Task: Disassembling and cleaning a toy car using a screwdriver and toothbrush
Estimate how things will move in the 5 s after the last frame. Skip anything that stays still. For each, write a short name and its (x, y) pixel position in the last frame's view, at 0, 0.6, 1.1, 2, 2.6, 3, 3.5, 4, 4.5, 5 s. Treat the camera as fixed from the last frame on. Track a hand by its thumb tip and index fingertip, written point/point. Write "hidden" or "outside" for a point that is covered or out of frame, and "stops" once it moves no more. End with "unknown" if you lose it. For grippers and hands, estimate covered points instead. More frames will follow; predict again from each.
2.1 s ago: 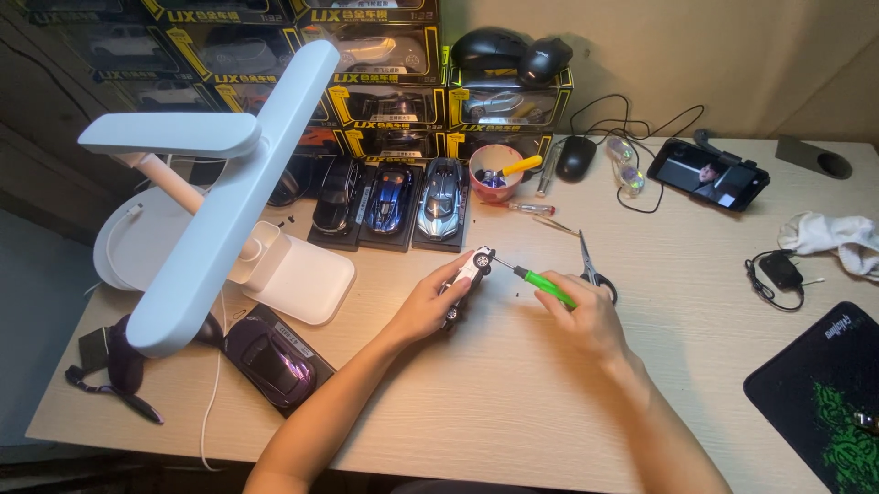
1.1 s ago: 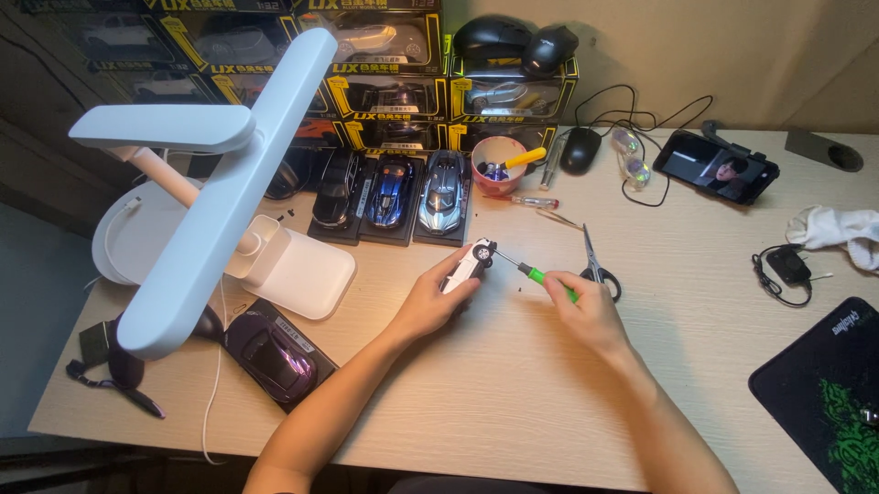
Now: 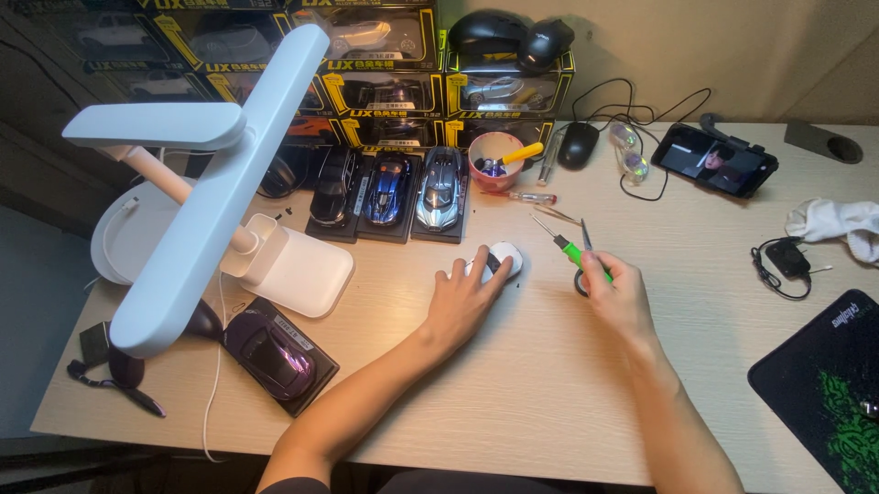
green-handled screwdriver: (571, 251) (572, 250) (589, 263) (555, 273) (556, 273) (555, 272) (555, 272) (544, 245) stops
white toy car body shell: (492, 265) (479, 235) (401, 280) stops
black toy car chassis with wiring: (497, 280) (487, 275) (487, 275) (491, 268) (491, 269) (485, 270) (493, 267) (482, 250) (497, 284) (502, 279)
left hand: (494, 287)/(506, 259) (486, 260)/(494, 227) (408, 299)/(405, 267) (493, 275)/(483, 246) (508, 315)/(498, 287) (508, 315)/(495, 306) (492, 293)/(474, 258) (482, 282)/(461, 253) (483, 309)/(476, 273) (497, 301)/(486, 262)
right hand: (586, 257)/(580, 280) (587, 256)/(575, 272) (605, 272)/(602, 272) (550, 291)/(566, 278) (548, 284)/(565, 265) (545, 279)/(555, 276) (540, 277)/(546, 279) (536, 248)/(537, 242) (507, 306)/(491, 264) (510, 300)/(492, 261)

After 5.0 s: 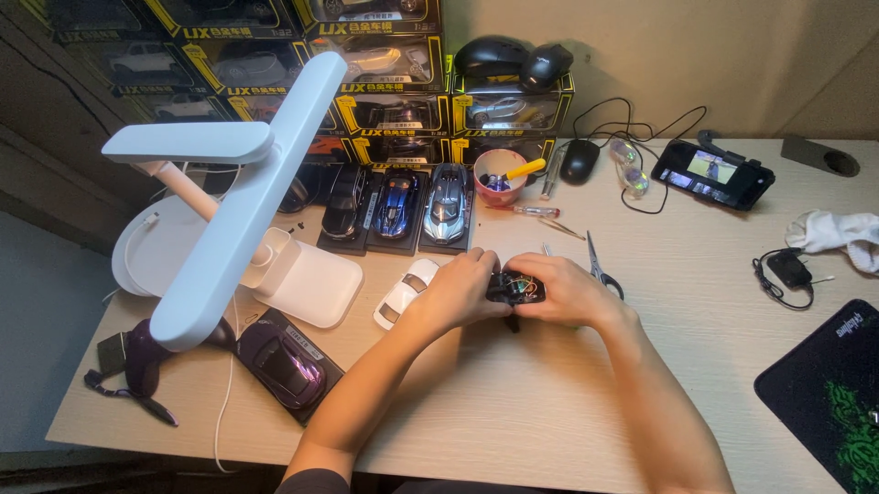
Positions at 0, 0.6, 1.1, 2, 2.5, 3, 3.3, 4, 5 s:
left hand: (503, 309)/(492, 272) (500, 312)/(493, 275) (504, 318)/(494, 281) (506, 324)/(494, 287) (502, 315)/(502, 282) (503, 317)/(497, 290) (505, 319)/(502, 288) (502, 320)/(496, 292) (503, 311)/(502, 282)
right hand: (516, 309)/(498, 271) (517, 310)/(501, 274) (514, 314)/(501, 279) (512, 316)/(500, 282) (515, 314)/(506, 278) (517, 317)/(508, 276) (515, 318)/(508, 277) (517, 320)/(509, 285) (523, 311)/(516, 278)

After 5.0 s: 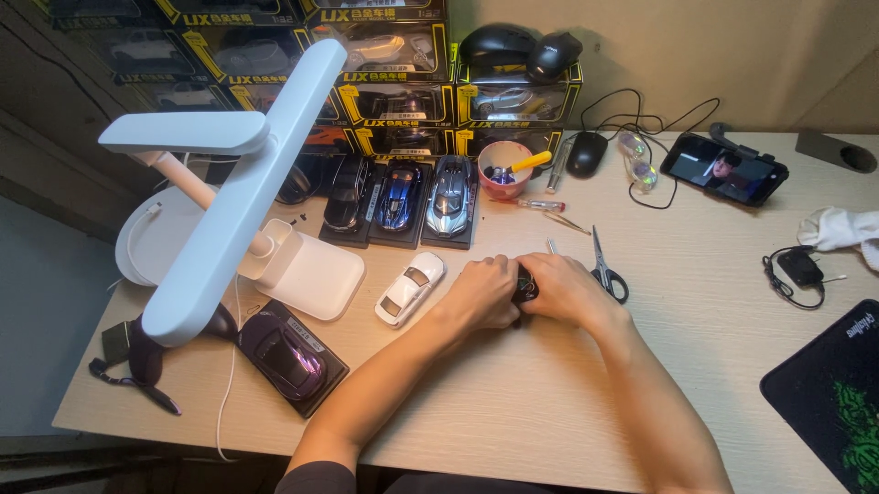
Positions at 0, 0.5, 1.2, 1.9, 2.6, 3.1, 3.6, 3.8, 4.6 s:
black toy car chassis with wiring: (523, 285) (519, 287) (512, 292) (504, 293) (500, 289) (503, 285) (504, 258) (498, 250) (505, 260)
black toy car seat insert: hidden hidden hidden (493, 293) (489, 289) (492, 285) (493, 253) (489, 243) (500, 251)
left hand: (506, 306)/(506, 276) (506, 309)/(501, 269) (499, 316)/(499, 277) (484, 316)/(489, 278) (477, 321)/(476, 276) (472, 317)/(480, 273) (485, 271)/(478, 222) (484, 255)/(478, 215) (497, 281)/(495, 232)
right hand: (527, 306)/(520, 272) (525, 306)/(519, 276) (515, 311)/(503, 273) (517, 311)/(504, 271) (519, 307)/(507, 268) (516, 304)/(512, 267) (512, 295)/(519, 248) (504, 291)/(513, 249) (500, 273)/(505, 234)

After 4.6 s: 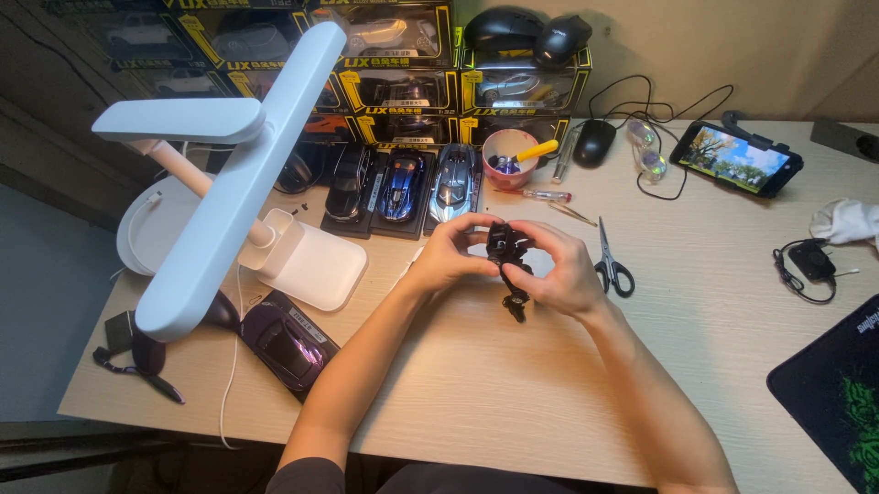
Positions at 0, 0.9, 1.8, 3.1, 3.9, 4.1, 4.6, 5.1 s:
black toy car seat insert: (504, 243) (512, 246) (513, 259) (509, 268) (502, 262) stops
left hand: (501, 273)/(499, 223) (511, 271)/(508, 226) (496, 254)/(504, 235) (495, 260)/(505, 259) (495, 256)/(504, 246) stops
right hand: (504, 266)/(510, 226) (518, 267)/(513, 223) (512, 279)/(507, 238) (513, 284)/(495, 250) (514, 279)/(497, 243) (514, 275)/(494, 239) (520, 278)/(501, 240) (521, 271)/(497, 238)

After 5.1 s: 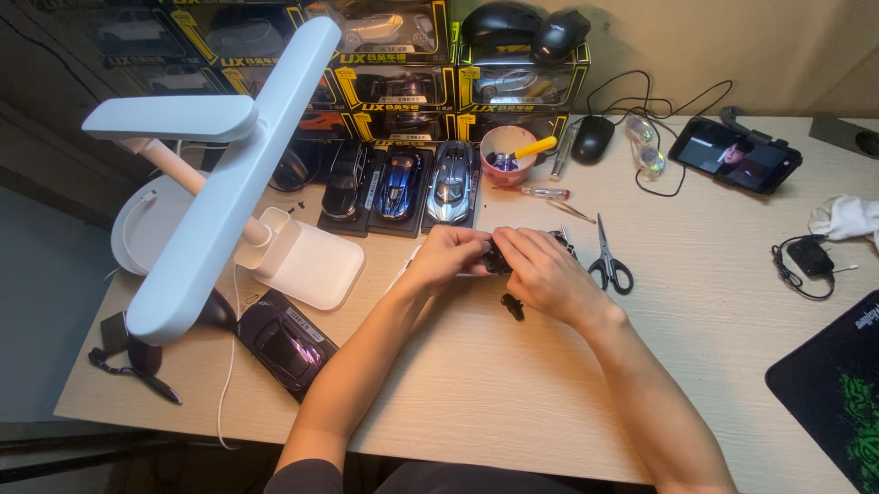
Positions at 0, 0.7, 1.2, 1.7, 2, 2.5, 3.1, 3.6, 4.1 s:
right hand: (518, 268)/(494, 235) (526, 265)/(495, 236) (526, 263)/(493, 233) (525, 262)/(496, 242) (527, 262)/(500, 238) (530, 255)/(498, 226) (526, 260)/(497, 240) (526, 251)/(497, 227) (521, 252)/(495, 239)

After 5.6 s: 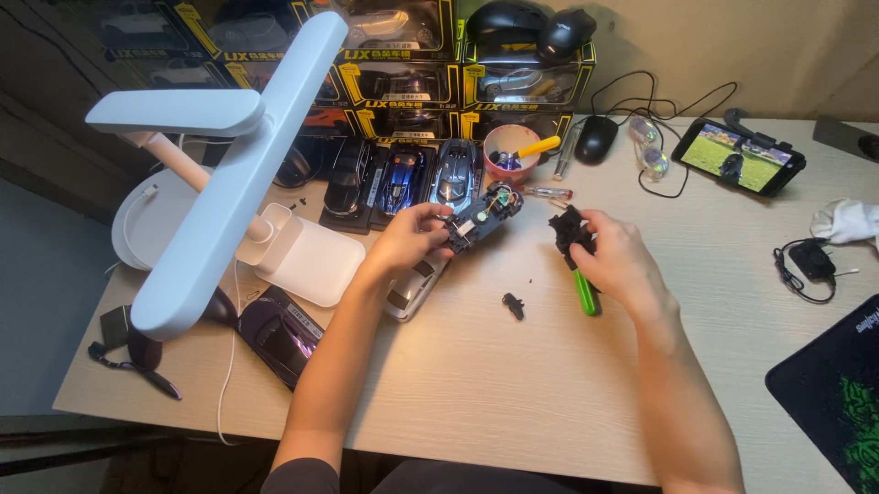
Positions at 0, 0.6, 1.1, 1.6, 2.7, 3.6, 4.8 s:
black toy car chassis with wiring: (481, 217) (484, 220) (497, 222) (510, 230) (488, 244) (475, 285) (474, 286)
black toy car seat insert: (571, 235) (532, 235) stops
left hand: (445, 235)/(450, 216) (448, 240)/(458, 222) (465, 249)/(471, 228) (482, 264)/(486, 241) (474, 243)/(474, 242) (465, 282)/(458, 282) (425, 274)/(407, 270)
right hand: (577, 246)/(580, 217) (544, 255)/(535, 234) (529, 237)/(524, 236) (524, 238)/(519, 243) (508, 268)/(504, 271) (598, 230)/(601, 227) (658, 218)/(655, 215)

